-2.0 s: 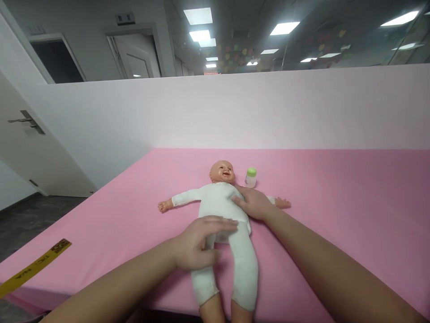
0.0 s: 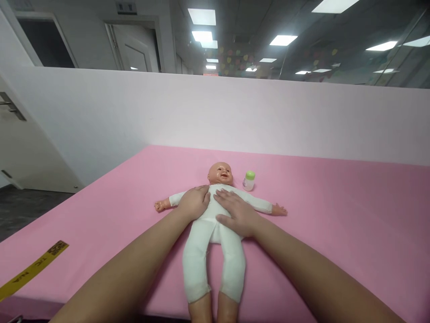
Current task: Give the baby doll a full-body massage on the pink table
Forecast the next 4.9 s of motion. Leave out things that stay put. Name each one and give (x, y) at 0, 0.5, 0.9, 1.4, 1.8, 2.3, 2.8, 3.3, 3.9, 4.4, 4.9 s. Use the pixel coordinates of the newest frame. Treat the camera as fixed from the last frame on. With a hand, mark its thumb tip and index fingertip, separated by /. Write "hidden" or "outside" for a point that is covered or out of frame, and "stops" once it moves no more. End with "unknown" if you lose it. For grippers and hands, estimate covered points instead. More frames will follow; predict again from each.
left hand: (210, 192)/(211, 188) (189, 201)/(194, 194) (175, 194)/(173, 190) (174, 184)/(173, 180) (172, 181)/(171, 180) (171, 183)/(172, 180) (170, 181)/(172, 178) (170, 183)/(172, 178) (171, 179)/(172, 179) (172, 185)/(172, 179) (174, 181)/(173, 181)
right hand: (216, 217)/(214, 195) (247, 207)/(250, 201) (274, 207)/(274, 204) (272, 187)/(271, 187) (268, 191)/(269, 189) (271, 186)/(270, 189) (269, 191)/(274, 192) (270, 191)/(269, 189) (269, 189)/(271, 193) (272, 193)/(269, 189) (268, 188)/(269, 192)

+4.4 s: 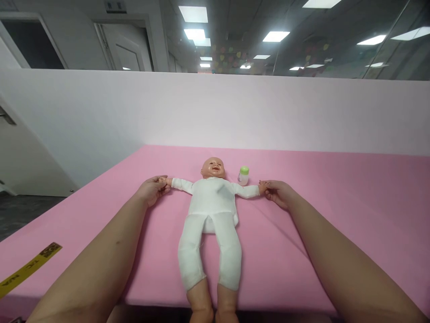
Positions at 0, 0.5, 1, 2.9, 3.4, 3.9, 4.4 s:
left hand: (167, 183)/(167, 177) (169, 179)/(168, 179) (169, 182)/(167, 178) (166, 182)/(166, 177) (168, 182)/(167, 178) (166, 180)/(167, 178) (177, 179)/(177, 180)
right hand: (265, 187)/(263, 183) (262, 182)/(263, 186) (265, 186)/(263, 181) (266, 183)/(266, 183) (266, 186)/(266, 182) (264, 181)/(266, 185) (267, 177)/(263, 178)

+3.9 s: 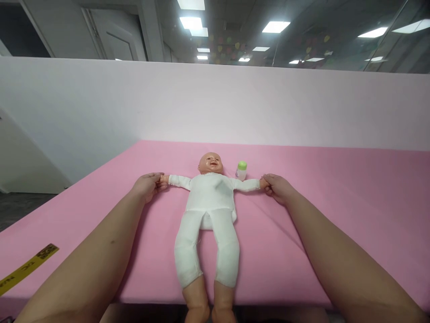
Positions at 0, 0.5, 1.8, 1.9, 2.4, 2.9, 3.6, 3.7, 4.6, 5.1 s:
left hand: (162, 176)/(164, 174) (174, 176)/(174, 176) (201, 190)/(205, 177) (198, 189)/(205, 179) (197, 189)/(200, 180) (176, 176)/(176, 175) (194, 182)/(192, 177) (195, 184)/(195, 177) (182, 173)/(180, 174) (175, 175)/(175, 177)
right hand: (263, 177)/(264, 180) (265, 173)/(261, 174) (229, 191)/(221, 180) (230, 193)/(219, 185) (231, 191)/(223, 182) (254, 178)/(254, 174) (238, 183)/(240, 167) (235, 187)/(233, 174) (248, 175)/(252, 169) (253, 180)/(255, 180)

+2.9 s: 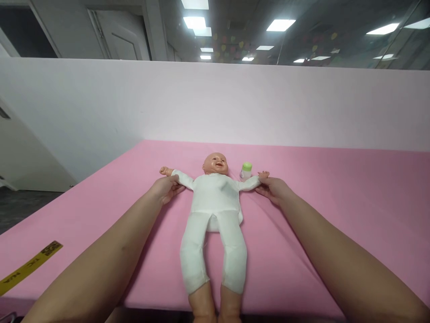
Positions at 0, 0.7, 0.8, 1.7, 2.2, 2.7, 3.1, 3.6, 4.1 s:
left hand: (180, 177)/(180, 175) (198, 182)/(196, 177) (200, 185)/(199, 178) (186, 173)/(184, 175) (179, 175)/(179, 177) (189, 174)/(186, 170) (199, 190)/(208, 182) (193, 176)/(192, 172) (178, 176)/(177, 175)
right hand: (259, 179)/(259, 175) (243, 184)/(245, 168) (241, 189)/(238, 175) (254, 176)/(258, 170) (258, 181)/(260, 181) (254, 176)/(262, 162) (230, 197)/(226, 196) (247, 180)/(250, 172) (260, 180)/(263, 181)

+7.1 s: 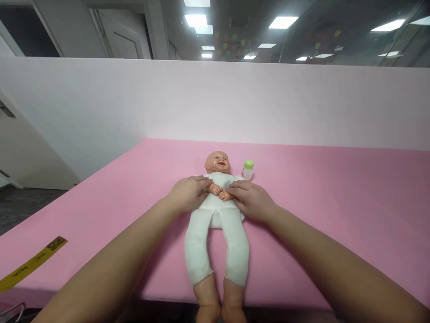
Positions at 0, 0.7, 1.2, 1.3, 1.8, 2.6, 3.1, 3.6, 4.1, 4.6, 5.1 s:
left hand: (206, 192)/(214, 184) (178, 169)/(180, 173) (180, 170)/(180, 173) (181, 167)/(181, 170) (210, 191)/(211, 184) (188, 170)/(186, 170) (179, 174)/(177, 174) (194, 175)/(191, 170) (202, 191)/(212, 184) (200, 174)/(197, 176) (170, 174)/(166, 169)
right hand: (236, 197)/(226, 193) (263, 177)/(276, 171) (261, 178)/(276, 171) (262, 176)/(277, 168) (234, 194)/(226, 192) (258, 171)/(262, 166) (259, 178)/(263, 178) (245, 183)/(247, 169) (233, 197)/(225, 192) (244, 181)/(245, 169) (260, 175)/(268, 167)

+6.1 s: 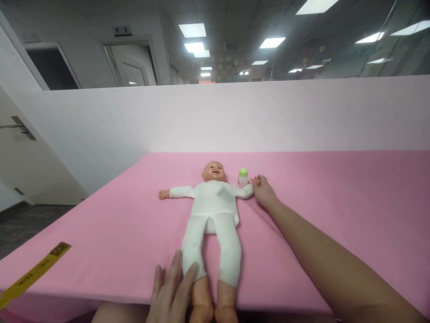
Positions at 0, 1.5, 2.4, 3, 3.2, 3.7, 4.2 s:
right hand: (253, 183)/(259, 175) (229, 195)/(227, 186) (252, 181)/(257, 176) (229, 203)/(217, 197) (227, 204)/(217, 197) (250, 180)/(252, 175) (252, 184)/(258, 179)

